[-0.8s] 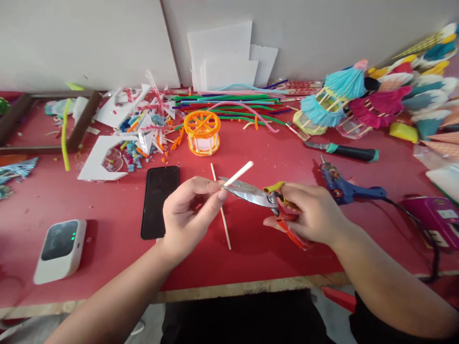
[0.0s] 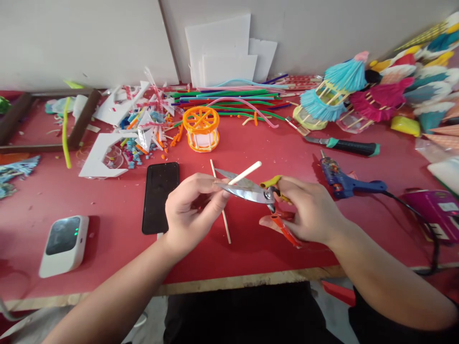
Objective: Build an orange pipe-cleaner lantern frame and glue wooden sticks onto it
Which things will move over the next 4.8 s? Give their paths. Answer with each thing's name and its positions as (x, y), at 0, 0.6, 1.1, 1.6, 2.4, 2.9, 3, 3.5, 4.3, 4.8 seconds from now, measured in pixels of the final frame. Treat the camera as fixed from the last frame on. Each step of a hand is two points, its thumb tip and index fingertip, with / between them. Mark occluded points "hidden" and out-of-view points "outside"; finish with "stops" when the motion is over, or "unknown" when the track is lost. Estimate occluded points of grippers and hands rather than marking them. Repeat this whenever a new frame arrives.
long wooden stick: (229, 183) (227, 180) (232, 179) (232, 185) (235, 187) (238, 191) (239, 194) (241, 195) (241, 192) (242, 198)
left hand: (226, 194)/(226, 195) (224, 188)/(225, 194) (230, 189)/(226, 194) (230, 191)/(228, 202) (231, 193)/(227, 204) (229, 197)/(236, 201) (228, 199)/(239, 204) (230, 199)/(239, 208) (231, 199)/(240, 205) (232, 203)/(243, 208)
right hand: (258, 216)/(281, 206) (259, 207)/(281, 209) (273, 209)/(285, 209) (267, 204)/(274, 203) (263, 212)/(275, 204) (268, 208)/(279, 200) (269, 207)/(278, 200) (267, 212)/(280, 202) stops

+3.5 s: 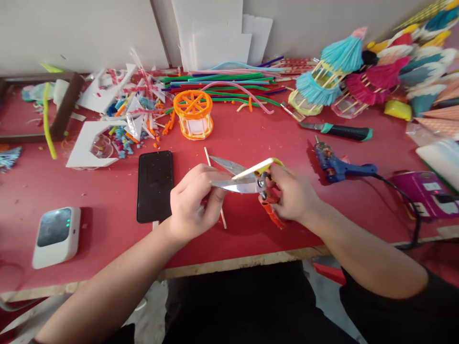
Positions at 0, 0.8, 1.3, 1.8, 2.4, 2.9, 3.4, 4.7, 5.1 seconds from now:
scissors with red and yellow handles: (261, 183) (260, 181) (260, 184) (260, 184) (258, 182) (258, 185) (257, 184) (277, 150) (270, 150)
long wooden stick: (233, 179) (233, 176) (234, 182) (233, 180) (233, 178) (234, 180) (233, 179) (208, 160) (209, 178)
left hand: (222, 183)/(232, 191) (223, 183)/(232, 188) (224, 187)/(235, 191) (225, 188)/(234, 191) (222, 186)/(234, 185) (222, 187)/(236, 186) (223, 186)/(232, 189) (205, 169)/(213, 167) (224, 179)/(230, 177)
right hand: (261, 198)/(273, 187) (260, 194)/(269, 185) (260, 197)/(268, 186) (262, 195)/(274, 187) (257, 193)/(269, 185) (259, 196)/(266, 185) (259, 198)/(270, 189) (259, 164)/(280, 168) (276, 158)/(284, 152)

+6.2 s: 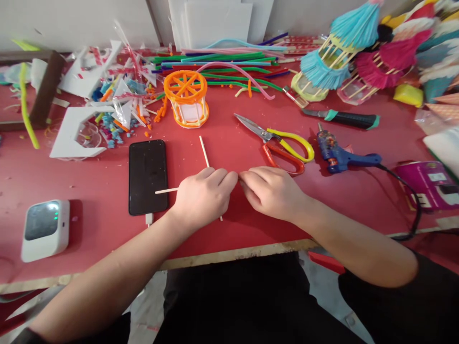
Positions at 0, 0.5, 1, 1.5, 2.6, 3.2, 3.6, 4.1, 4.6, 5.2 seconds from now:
long wooden stick: (209, 183) (210, 178) (203, 174) hidden (241, 199) (245, 208) (248, 209) (252, 210) (242, 172) (256, 164)
short wooden stick piece: hidden hidden (247, 171) (247, 170) (246, 169) (245, 180) (245, 182) (244, 187) (244, 189) (240, 180)
left hand: (222, 183)/(225, 188) (224, 178)/(227, 184) (226, 176)/(247, 165) unknown
right hand: (245, 183)/(242, 190) (244, 179)/(240, 187) (240, 171)/(239, 173) (282, 159)/(283, 148) (243, 170)/(244, 157) (236, 180)/(248, 173) (238, 186)/(246, 175) (240, 181)/(243, 173) (249, 178)/(237, 193) (239, 177)/(239, 183)

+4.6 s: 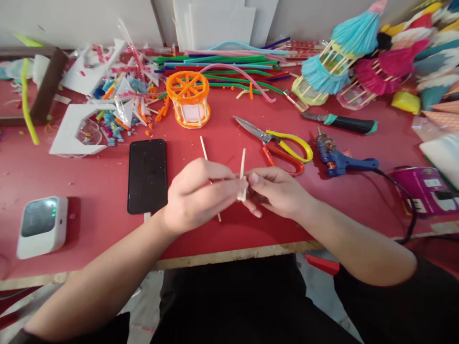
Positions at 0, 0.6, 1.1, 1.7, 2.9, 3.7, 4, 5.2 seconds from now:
scissors with red and yellow handles: (269, 140) (269, 140) (269, 140) (269, 140) (269, 140) (269, 140) (269, 140) (283, 145)
long wooden stick: (242, 173) (257, 166) (236, 160) (246, 160) (243, 161) (246, 175) (248, 173) (251, 161)
short wooden stick piece: (244, 190) (240, 181) (237, 176) (238, 175) (238, 176) hidden hidden (239, 176)
left hand: (236, 188)/(243, 188) (232, 185)/(235, 166) (227, 179)/(230, 170) (226, 179)/(230, 180) (229, 176)/(228, 176) (225, 182)/(232, 172) (227, 182)/(232, 173) (235, 181)/(227, 173)
right hand: (249, 179)/(237, 194) (240, 178)/(239, 184) (238, 179)/(235, 178) (239, 179)/(235, 178) (237, 178)/(234, 180) (235, 181)/(234, 181) (236, 179)/(234, 182) (298, 158)/(302, 148)

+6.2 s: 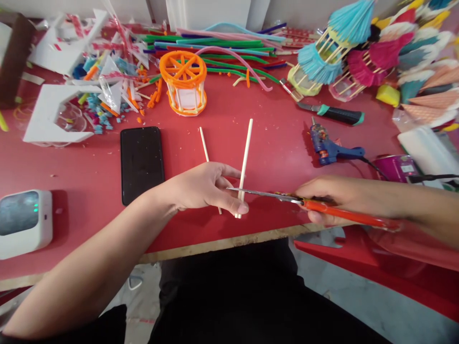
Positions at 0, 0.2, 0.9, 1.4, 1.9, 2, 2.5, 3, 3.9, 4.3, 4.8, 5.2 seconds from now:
scissors with red and yellow handles: (296, 200) (294, 199) (291, 199) (288, 196) (301, 105) (294, 105) (256, 151) (256, 154) (257, 162) stops
long wooden stick: (245, 168) (246, 170) (245, 170) (247, 165) (307, 36) (312, 25) (256, 101) (266, 119) (280, 127) (282, 130) (285, 128) (281, 127)
short wooden stick piece: (240, 205) (241, 207) (241, 206) (240, 199) (227, 154) (232, 157) hidden hidden hidden hidden hidden hidden
left hand: (243, 212)/(255, 186) (243, 214)/(256, 186) (243, 212)/(258, 186) (244, 200)/(252, 178) (224, 161)/(226, 153) (226, 160)/(228, 159) (226, 145)/(221, 144) (220, 154)/(224, 157) (224, 157)/(232, 164) (215, 162)/(234, 164) (219, 160)/(235, 166) (221, 159)/(235, 163)
right hand: (302, 229)/(321, 218) (300, 225)/(318, 217) (291, 222)/(312, 215) (275, 210)/(311, 205) (283, 128)/(295, 152) (278, 125)/(287, 150) (248, 167)/(268, 164) (247, 170)/(265, 162) (260, 176)/(270, 166) (256, 173)/(265, 161) (259, 173)/(266, 166) (259, 172)/(270, 164)

